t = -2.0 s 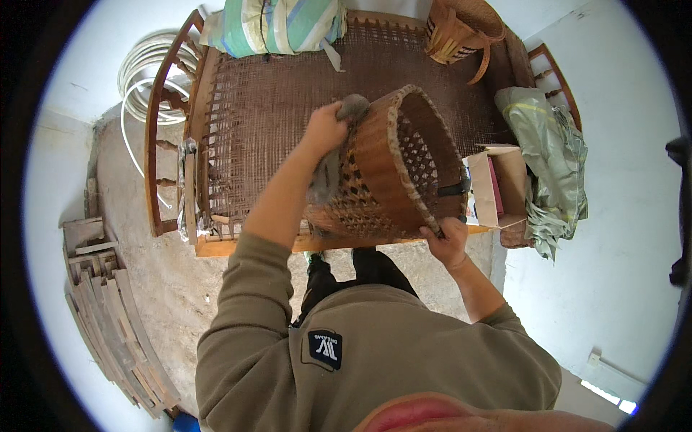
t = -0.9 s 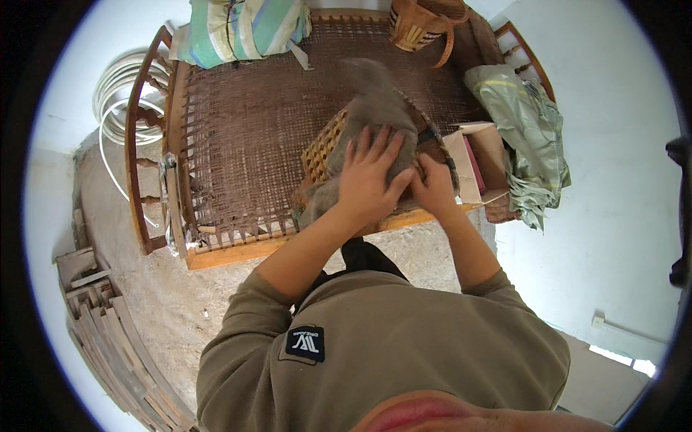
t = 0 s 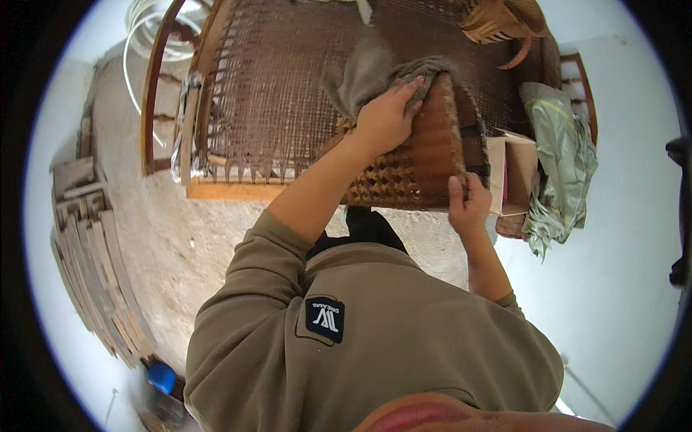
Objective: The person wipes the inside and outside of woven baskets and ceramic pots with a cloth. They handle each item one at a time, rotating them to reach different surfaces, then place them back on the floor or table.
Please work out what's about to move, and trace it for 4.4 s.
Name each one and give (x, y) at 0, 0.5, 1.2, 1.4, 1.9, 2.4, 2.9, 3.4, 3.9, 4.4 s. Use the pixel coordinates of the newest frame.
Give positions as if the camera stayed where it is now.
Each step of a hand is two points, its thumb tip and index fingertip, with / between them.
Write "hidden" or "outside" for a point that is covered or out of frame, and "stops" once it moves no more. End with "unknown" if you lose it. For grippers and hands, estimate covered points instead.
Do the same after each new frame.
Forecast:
large woven back basket with blue straps: (416, 149) (399, 138) (418, 139) (424, 138) (419, 142) (426, 133) (412, 122) (411, 121) (405, 117) (381, 107)
grey cleaning cloth: (373, 78) (300, 140) (362, 211) (348, 154) (337, 132) (343, 133) (298, 157) (307, 149) (373, 113) (294, 147)
left hand: (408, 108)/(412, 83) (306, 116)/(303, 114) (355, 192)/(358, 184) (345, 134)/(345, 128) (335, 150)/(342, 132) (371, 168)/(371, 144) (286, 152)/(279, 151) (319, 151)/(315, 151) (383, 151)/(383, 132) (277, 145)/(277, 148)
right hand: (451, 176)/(455, 177) (473, 135)/(471, 141) (504, 120)/(497, 127) (506, 125)/(499, 130) (502, 134)/(498, 140) (496, 86)/(491, 96) (491, 58)/(484, 66) (484, 126)/(490, 118) (458, 126)/(464, 116) (444, 99)/(445, 94)

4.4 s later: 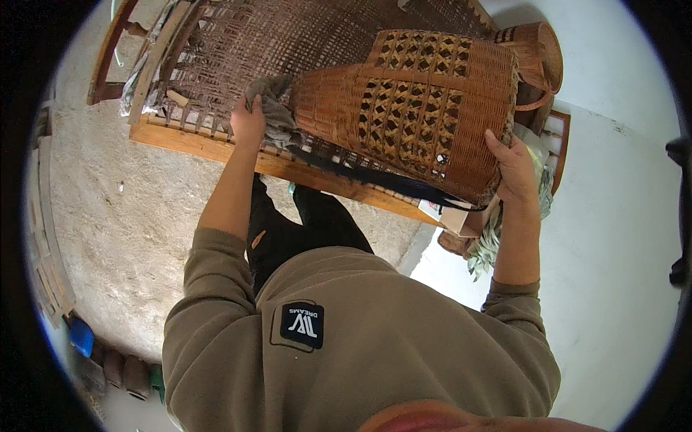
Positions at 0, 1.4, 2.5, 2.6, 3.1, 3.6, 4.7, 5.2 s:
large woven back basket with blue straps: (411, 108) (408, 132) (411, 154) (405, 141) (399, 136) (408, 124) (522, 13) outside
grey cleaning cloth: (275, 108) (385, 125) (432, 111) (355, 65) (454, 116) (288, 53) (197, 242) (223, 284)
left hand: (257, 100)/(253, 102) (418, 189)/(418, 162) (417, 133)/(434, 121) (348, 92)/(362, 81) (437, 135)/(453, 132) (279, 46)/(272, 45) (188, 242)/(179, 232) (211, 289)/(196, 288)
right hand: (485, 134)/(481, 126) (454, 185)/(469, 164) (442, 191)/(461, 170) (440, 193)/(457, 175) (439, 200)/(461, 178) (453, 187)/(473, 170) (545, 49)/(546, 23) (534, 23)/(547, 13)

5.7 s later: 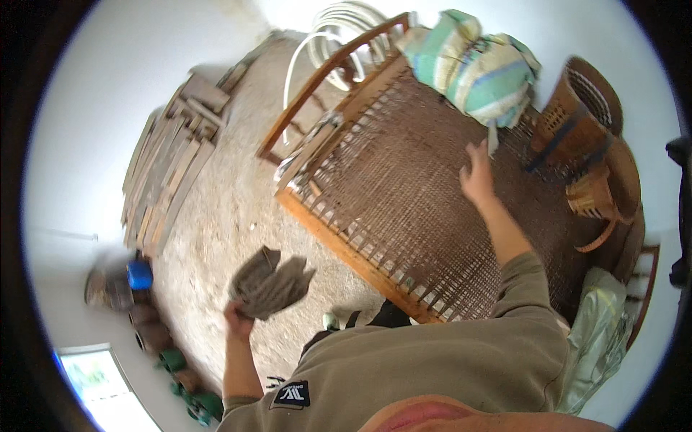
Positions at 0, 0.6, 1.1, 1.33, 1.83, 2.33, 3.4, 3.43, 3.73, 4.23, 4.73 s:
grey cleaning cloth: (268, 283) (193, 302) (193, 337) (172, 330) (164, 321) (144, 342) (126, 362) (124, 363) (128, 366) (128, 362) (140, 364)
left hand: (237, 299)/(244, 285) (196, 313)/(197, 310) (180, 339)/(179, 338) (160, 333)/(165, 336) (157, 329)/(159, 333) (147, 349)/(147, 349) (128, 376)/(127, 371) (128, 381)/(125, 373) (130, 375)/(129, 368) (128, 367)/(129, 366) (137, 371)/(139, 375)
right hand: (467, 168)/(473, 144) (336, 277)/(334, 265) (268, 252)/(263, 245) (227, 249)/(224, 243) (154, 320)/(155, 316) (142, 336)/(139, 335) (118, 347)/(120, 347) (115, 346)/(117, 347) (121, 356)/(127, 361) (135, 354)/(139, 357) (140, 354)/(142, 353)

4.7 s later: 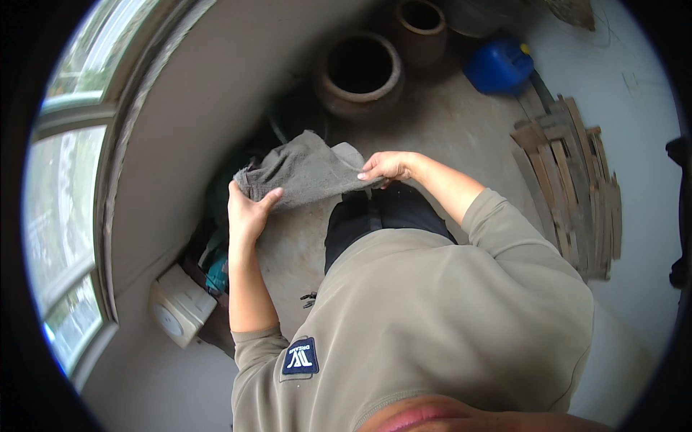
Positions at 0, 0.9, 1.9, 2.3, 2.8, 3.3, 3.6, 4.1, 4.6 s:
grey cleaning cloth: (306, 173) (376, 87) (354, 111) (342, 105) (353, 108) (359, 106) (359, 98) (328, 136) (313, 59)
left hand: (273, 191)/(249, 176) (367, 103)/(355, 79) (348, 112)/(353, 95) (339, 125)/(343, 110) (343, 125)/(343, 110) (352, 121)/(350, 108) (357, 112)/(359, 96) (355, 142)/(349, 134) (318, 62)/(317, 64)
right hand: (355, 170)/(357, 178) (408, 121)/(415, 110) (442, 158)/(442, 153) (430, 143)/(431, 137) (383, 78)/(392, 59) (387, 72)/(390, 53) (387, 66)/(399, 48) (397, 64)/(403, 46) (401, 63)/(403, 50)

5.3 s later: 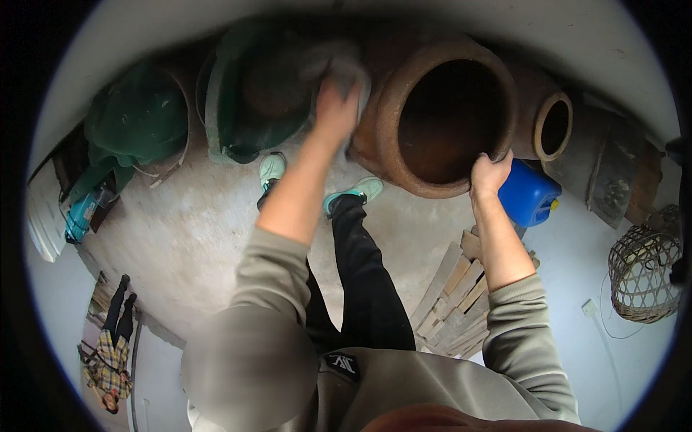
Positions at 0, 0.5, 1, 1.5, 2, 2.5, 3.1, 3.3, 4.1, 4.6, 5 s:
grey cleaning cloth: (337, 73) (329, 102) (328, 125) (384, 178) (426, 201) (362, 186) (411, 238) (405, 214) (429, 157) (399, 180) (437, 144)
left hand: (357, 85)/(342, 72) (342, 127)/(335, 110) (331, 128)/(348, 120) (391, 167)/(384, 163) (384, 180)/(394, 172) (348, 160)/(362, 152) (403, 285)/(405, 263) (408, 197)/(439, 168) (398, 185)/(394, 173) (389, 184)/(391, 167) (399, 182)/(394, 170)
right hand: (484, 153)/(499, 141) (487, 152)/(501, 139) (488, 146)/(502, 132) (486, 143)/(500, 130) (485, 143)/(502, 130) (471, 137)/(500, 130) (410, 251)/(406, 226) (388, 208)/(406, 190) (432, 133)/(435, 119) (404, 165)/(414, 143) (439, 124)/(444, 110)

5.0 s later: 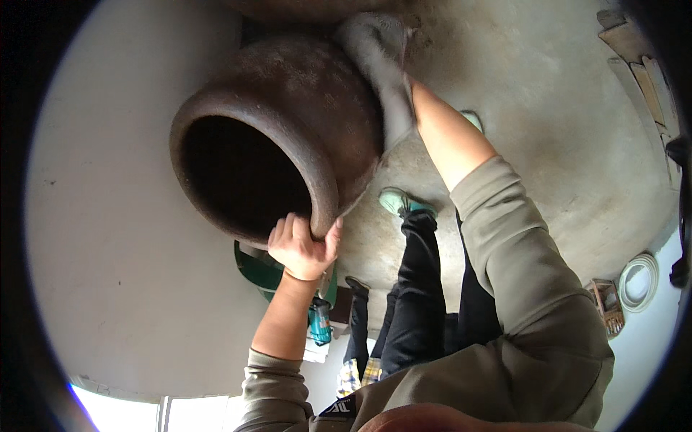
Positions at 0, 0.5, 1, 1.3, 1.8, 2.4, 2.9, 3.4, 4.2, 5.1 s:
grey cleaning cloth: (381, 70) (296, 153) (397, 126) (295, 85) (355, 78) (242, 56) (400, 112) (351, 63) (388, 75) (373, 51)
large wide-mouthed brown ceramic pot: (277, 138) (262, 146) (267, 149) (267, 153) (266, 155) (266, 157) (270, 149) (273, 138) (290, 122) (284, 124)
left hand: (338, 216)/(309, 230) (341, 228)/(311, 211) (337, 217)/(308, 232) (338, 218)/(313, 230) (342, 218)/(314, 231) (343, 222)/(316, 234) (341, 219)/(312, 234) (341, 220)/(308, 235) (325, 239)/(284, 213) (329, 242)/(290, 217)
right hand: (336, 80)/(330, 56) (312, 118)/(291, 85) (361, 128)/(360, 106) (266, 102)/(272, 109) (331, 103)/(333, 93) (243, 72)/(242, 65) (364, 113)/(354, 88) (343, 85)/(323, 57) (389, 58)/(380, 59) (363, 48)/(361, 42)

